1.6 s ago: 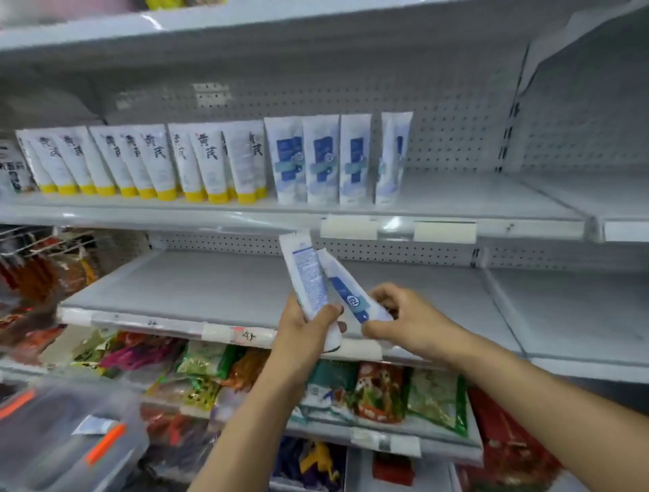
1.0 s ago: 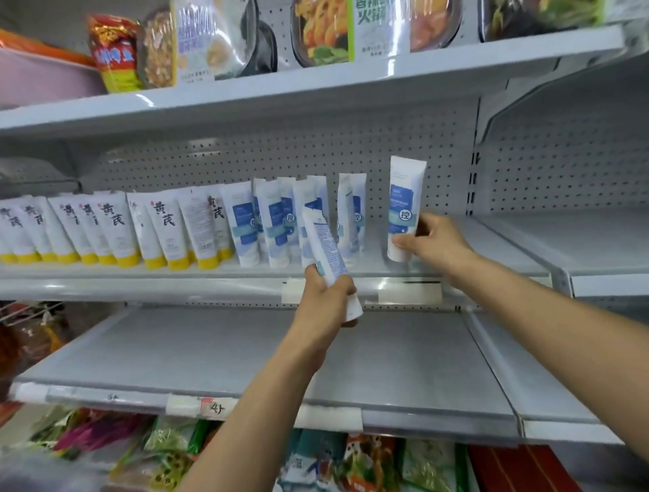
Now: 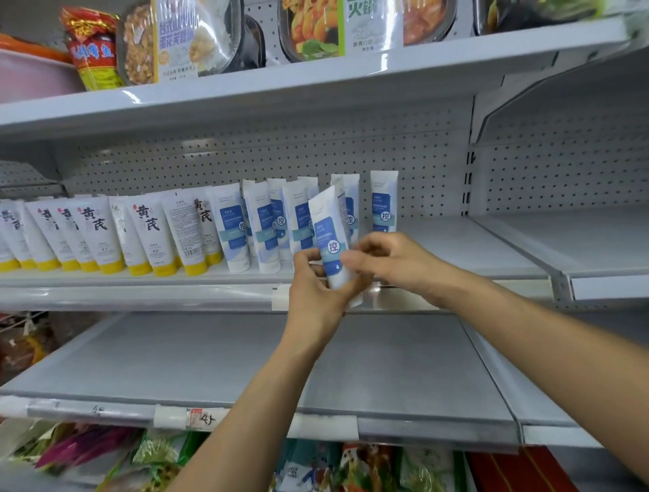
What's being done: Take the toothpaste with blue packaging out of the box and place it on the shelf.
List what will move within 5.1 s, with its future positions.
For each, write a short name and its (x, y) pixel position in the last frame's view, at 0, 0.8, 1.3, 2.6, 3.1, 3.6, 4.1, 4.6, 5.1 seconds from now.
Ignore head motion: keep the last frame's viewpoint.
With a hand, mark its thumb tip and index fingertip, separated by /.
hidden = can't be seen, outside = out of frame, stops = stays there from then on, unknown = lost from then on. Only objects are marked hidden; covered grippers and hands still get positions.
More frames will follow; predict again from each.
blue and white toothpaste tube: (332, 241) (384, 221) (386, 220) hidden hidden hidden hidden hidden hidden
blue and white toothpaste tube: outside outside outside outside outside outside outside outside (44, 415)
blue and white toothpaste tube: hidden hidden hidden hidden outside outside outside outside (1, 446)
left hand: (373, 271)/(331, 251) (353, 276)/(344, 263) (358, 275)/(348, 263) outside outside outside outside outside (24, 441)/(39, 419)
right hand: (337, 258)/(346, 260) (380, 243)/(377, 230) (385, 249)/(386, 229) outside outside outside outside outside (36, 441)/(56, 421)

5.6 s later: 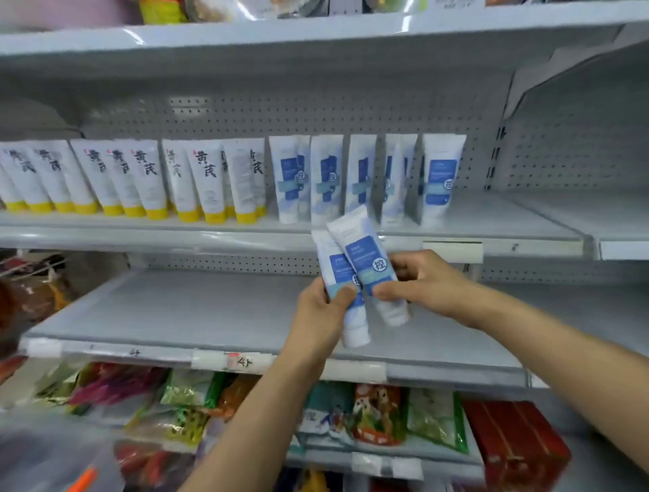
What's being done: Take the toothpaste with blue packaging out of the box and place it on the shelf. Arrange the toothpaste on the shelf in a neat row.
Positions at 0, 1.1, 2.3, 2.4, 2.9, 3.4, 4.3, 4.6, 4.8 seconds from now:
blue and white toothpaste tube: hidden (445, 134) (445, 134) (445, 134) (441, 140) (431, 151) (431, 153) (431, 150) (437, 138)
blue and white toothpaste tube: (369, 264) (467, 173) (477, 145) (477, 145) (473, 140) (471, 146) (470, 140) (473, 136) (471, 129)
blue and white toothpaste tube: (342, 286) (410, 213) (484, 181) stops
left hand: (352, 288)/(359, 278) (417, 215)/(414, 205) (436, 105)/(443, 101) (432, 103)/(442, 100) (438, 148)/(444, 146) (433, 146)/(430, 144) (434, 149)/(435, 146) (440, 133)/(441, 128) (423, 114)/(436, 110)
right hand: (373, 291)/(366, 277) (464, 193)/(475, 179) (474, 218)/(472, 199) (501, 202)/(493, 189) (461, 137)/(477, 141) (460, 145)/(458, 146) (456, 149)/(452, 145) (455, 134)/(449, 131) (448, 121)/(442, 117)

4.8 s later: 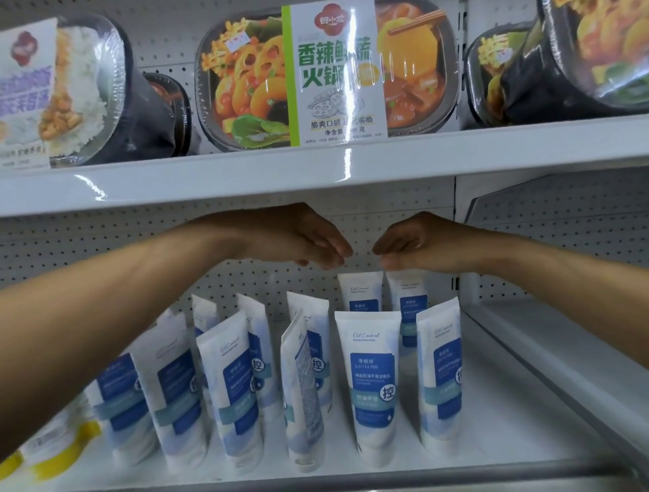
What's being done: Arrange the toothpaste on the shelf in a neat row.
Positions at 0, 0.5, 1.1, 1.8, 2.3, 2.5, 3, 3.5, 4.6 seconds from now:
blue and white toothpaste tube: (362, 296) (359, 299) (353, 300) (347, 302) (360, 303) stops
blue and white toothpaste tube: (372, 385) (372, 385) (372, 385) (372, 385) (372, 385) (372, 385) (374, 378) (383, 363) (388, 371)
blue and white toothpaste tube: (441, 375) (441, 375) (441, 375) (441, 375) (441, 375) (441, 375) (435, 370) (445, 360) (447, 364)
blue and white toothpaste tube: (315, 345) (315, 344) (306, 316) (303, 323) (326, 358) stops
left hand: (336, 262)/(354, 254) (312, 308)/(322, 305) (315, 287)/(320, 281) (320, 287)/(325, 283) (326, 268)/(331, 258) (364, 237)/(358, 247) (379, 349)/(372, 333) (388, 332)/(385, 324) (306, 281)/(359, 292)
right hand: (377, 264)/(369, 253) (351, 294)/(346, 284) (351, 295)/(348, 290) (352, 296)/(349, 292) (360, 269)/(350, 254) (382, 244)/(383, 257) (434, 353)/(434, 342) (439, 342)/(433, 333) (424, 336)/(409, 312)

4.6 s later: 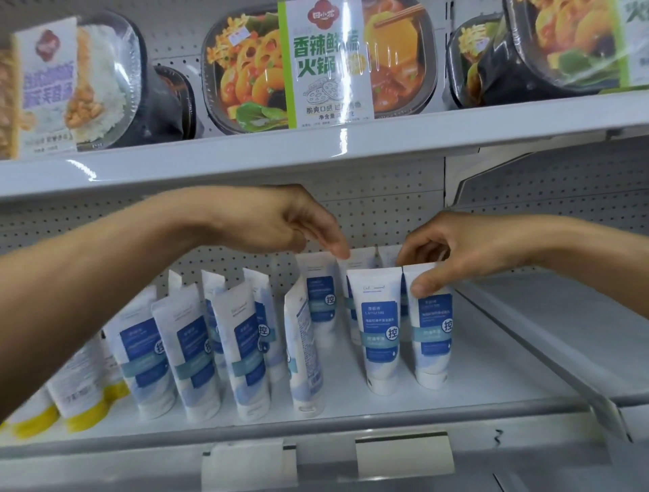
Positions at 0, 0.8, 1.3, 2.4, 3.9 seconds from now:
blue and white toothpaste tube: (302, 345) (315, 337) (322, 337) stops
blue and white toothpaste tube: (265, 320) (265, 320) (265, 320) (265, 320) (276, 289)
left hand: (304, 250)/(351, 258) (325, 313)/(326, 302) (332, 308)/(328, 299) (329, 273)/(334, 258) (280, 280)/(283, 271)
right hand: (408, 295)/(396, 277) (363, 311)/(365, 300) (359, 313)/(360, 302) (349, 286)/(348, 278) (300, 278)/(301, 276)

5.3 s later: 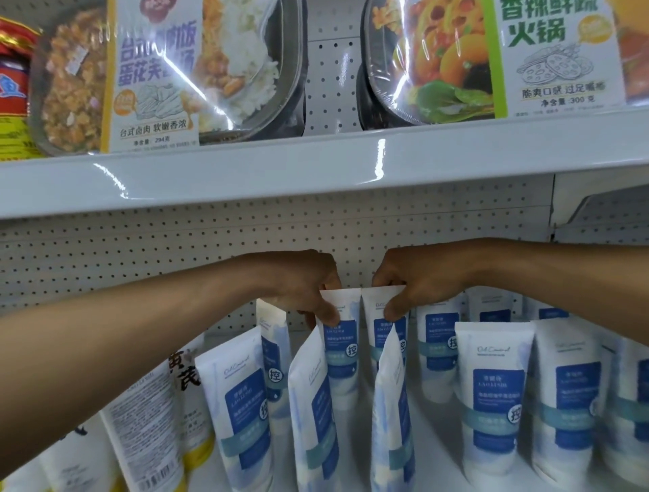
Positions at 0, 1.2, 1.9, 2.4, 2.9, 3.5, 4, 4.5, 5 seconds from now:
blue and white toothpaste tube: (391, 416) (391, 416) (408, 416) (414, 415) (413, 410) stops
blue and white toothpaste tube: (313, 411) (313, 411) (323, 407) (341, 407) (341, 404) (347, 405) stops
blue and white toothpaste tube: (385, 325) (383, 306) stops
blue and white toothpaste tube: (342, 345) (360, 328) (360, 328) (360, 328) (360, 328) (360, 328) (360, 328) (313, 350) (328, 349)
blue and white toothpaste tube: (274, 355) (274, 355) (274, 355) (274, 355) (274, 355) (274, 355) (274, 355) (291, 331) (295, 337)
left hand: (343, 320)/(339, 312) (353, 350)/(315, 347) (346, 352)/(344, 349) (364, 358)/(364, 353) (358, 373)/(360, 355) (361, 372)/(365, 357) (262, 274)/(282, 270) (268, 335)/(290, 319) (289, 318)/(294, 310)
right hand: (375, 318)/(380, 314) (412, 373)/(358, 352) (393, 383)/(391, 381) (388, 343)/(395, 357) (420, 369)/(410, 357) (426, 366)/(415, 357) (358, 296)/(357, 300) (315, 321)/(312, 307) (320, 315)/(316, 309)

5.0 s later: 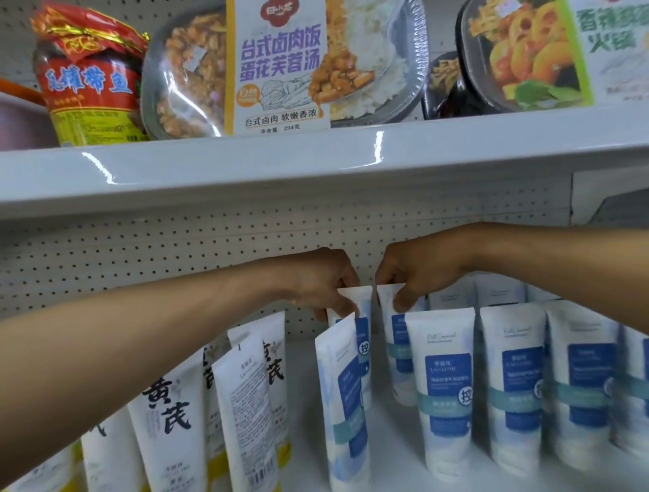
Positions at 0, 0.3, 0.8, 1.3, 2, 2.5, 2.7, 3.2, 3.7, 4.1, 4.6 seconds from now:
blue and white toothpaste tube: (585, 383) (585, 383) (585, 383) (585, 383) (585, 383) (585, 383) (585, 383) (585, 383) (585, 383) (585, 383) (572, 369)
blue and white toothpaste tube: (445, 393) (445, 393) (445, 393) (447, 392) (455, 399) (467, 412) (467, 412) (459, 409) (446, 401) (444, 393) (444, 393)
blue and white toothpaste tube: (344, 404) (344, 404) (344, 404) (369, 393) (375, 395) (384, 403) (384, 403) (376, 391) (370, 396) stops
blue and white toothpaste tube: (402, 342) (401, 341) (400, 290) stops
blue and white toothpaste tube: (356, 335) (358, 335) (357, 299) stops
left hand: (358, 313)/(358, 307) (364, 314)/(364, 306) (399, 262)/(341, 295) (374, 348)/(375, 339) (384, 356)/(385, 333) (423, 442)/(336, 313) (414, 481)/(330, 374) (401, 457)/(353, 395) (401, 470)/(343, 399) outside/(558, 479) outside/(549, 411)
right hand: (390, 309)/(380, 305) (389, 311)/(381, 309) (413, 286)/(413, 297) (440, 356)/(439, 355) (441, 365)/(433, 351) (504, 390)/(489, 352) (492, 485)/(466, 419) outside/(417, 446) outside/(444, 469) outside/(606, 456) outside/(549, 421)

